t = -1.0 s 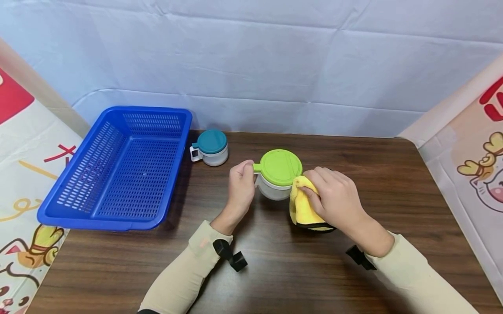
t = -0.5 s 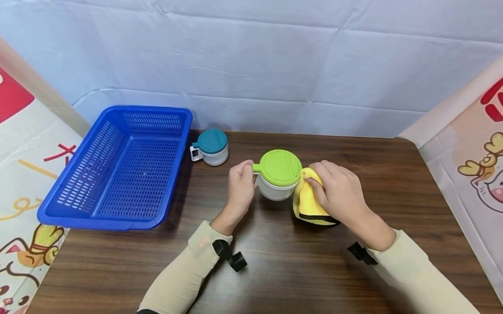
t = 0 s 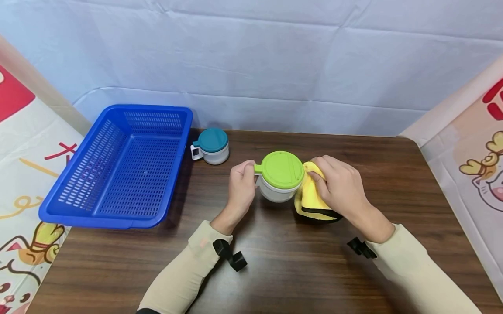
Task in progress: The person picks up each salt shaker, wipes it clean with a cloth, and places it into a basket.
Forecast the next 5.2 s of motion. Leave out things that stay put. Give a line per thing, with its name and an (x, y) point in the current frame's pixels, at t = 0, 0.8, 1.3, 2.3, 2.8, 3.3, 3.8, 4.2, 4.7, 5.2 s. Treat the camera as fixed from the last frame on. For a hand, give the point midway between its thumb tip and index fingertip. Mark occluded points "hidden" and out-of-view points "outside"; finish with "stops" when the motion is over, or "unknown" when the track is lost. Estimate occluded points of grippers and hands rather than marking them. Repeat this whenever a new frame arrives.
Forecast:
salt shaker with green lid: (281, 175) (280, 175) (278, 174) (281, 170) (283, 166) (286, 165) (284, 165) (281, 165) (278, 166) (277, 166)
yellow cloth with black trim: (313, 194) (317, 190) (319, 193) (298, 213) (280, 211) (279, 208) (280, 208) (281, 210) (285, 207) (291, 206)
right hand: (315, 168) (324, 164) (323, 167) (301, 194) (285, 188) (286, 184) (285, 184) (287, 186) (290, 183) (296, 182)

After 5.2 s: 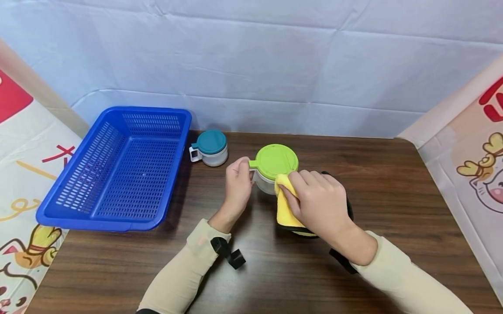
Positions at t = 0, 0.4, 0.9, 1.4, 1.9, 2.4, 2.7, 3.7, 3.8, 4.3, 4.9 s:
salt shaker with green lid: (275, 167) (273, 168) (273, 169) (275, 172) (275, 174) (275, 176) (273, 175) (280, 183) (282, 183) (283, 184) (285, 186)
yellow cloth with black trim: (289, 208) (296, 207) (301, 207) (305, 200) (309, 195) (313, 192) (314, 192) (315, 194) (316, 193) (315, 189) (313, 178)
left hand: (253, 169) (252, 170) (251, 170) (252, 171) (252, 172) (252, 171) (251, 171) (258, 176) (258, 176) stops
right hand: (294, 183) (300, 179) (306, 178) (310, 174) (310, 169) (316, 166) (316, 170) (314, 174) (314, 173) (310, 167) (301, 161)

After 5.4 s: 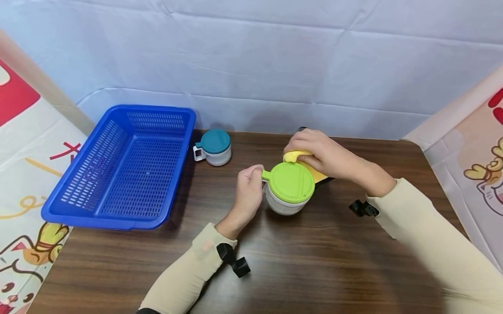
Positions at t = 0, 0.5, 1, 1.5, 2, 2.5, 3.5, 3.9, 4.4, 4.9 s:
salt shaker with green lid: (289, 188) (291, 190) (292, 191) (290, 191) (288, 190) (282, 185) (280, 184) (280, 183) (283, 185) (285, 188)
yellow cloth with black trim: (311, 167) (297, 161) (276, 166) (284, 163) (316, 172) (324, 177) (326, 197) (325, 200) (325, 195) (321, 187)
right hand: (295, 158) (286, 161) (281, 168) (287, 166) (300, 163) (314, 163) (317, 181) (316, 180) (315, 175) (310, 168)

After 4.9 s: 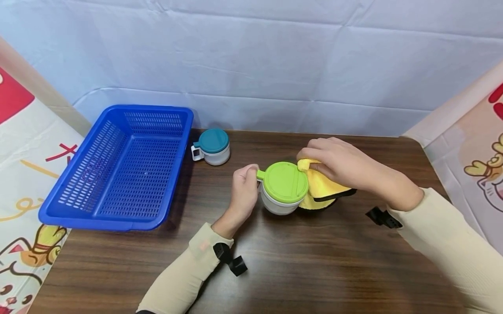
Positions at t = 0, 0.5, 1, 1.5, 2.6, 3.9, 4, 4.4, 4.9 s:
yellow cloth with black trim: (321, 186) (317, 180) (313, 175) (310, 175) (312, 173) (328, 193) (329, 194) (324, 197) (325, 197)
right hand: (309, 167) (301, 162) (294, 161) (290, 164) (297, 160) (322, 175) (322, 176) (318, 179) (316, 177)

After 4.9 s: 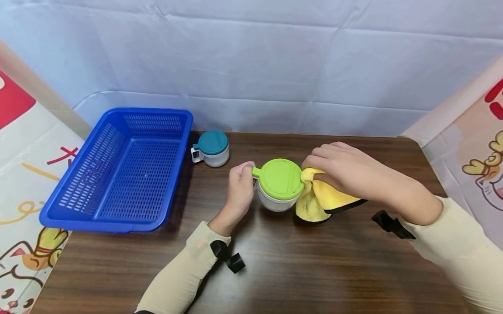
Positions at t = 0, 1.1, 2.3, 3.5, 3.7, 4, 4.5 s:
salt shaker with green lid: (280, 184) (282, 187) (287, 192) (284, 191) (280, 190) (276, 188) (273, 184)
yellow cloth with black trim: (323, 197) (319, 185) (312, 177) (314, 179) (316, 177) (323, 175) (335, 181)
right hand: (314, 178) (309, 167) (288, 164) (291, 164) (296, 158) (307, 154) (319, 159)

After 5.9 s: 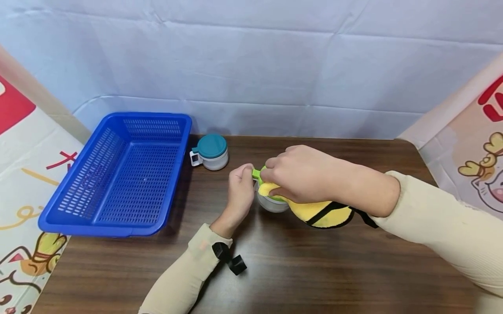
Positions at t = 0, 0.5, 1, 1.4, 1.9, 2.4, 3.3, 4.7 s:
salt shaker with green lid: (273, 197) (274, 199) (275, 201) (276, 199) (276, 197) (278, 192) (280, 189) (277, 187)
yellow cloth with black trim: (316, 208) (315, 209) (316, 212) (316, 210) (315, 206) (314, 196) (331, 171) (352, 198)
right hand: (284, 191) (284, 190) (283, 192) (284, 188) (283, 182) (287, 173) (309, 150) (329, 179)

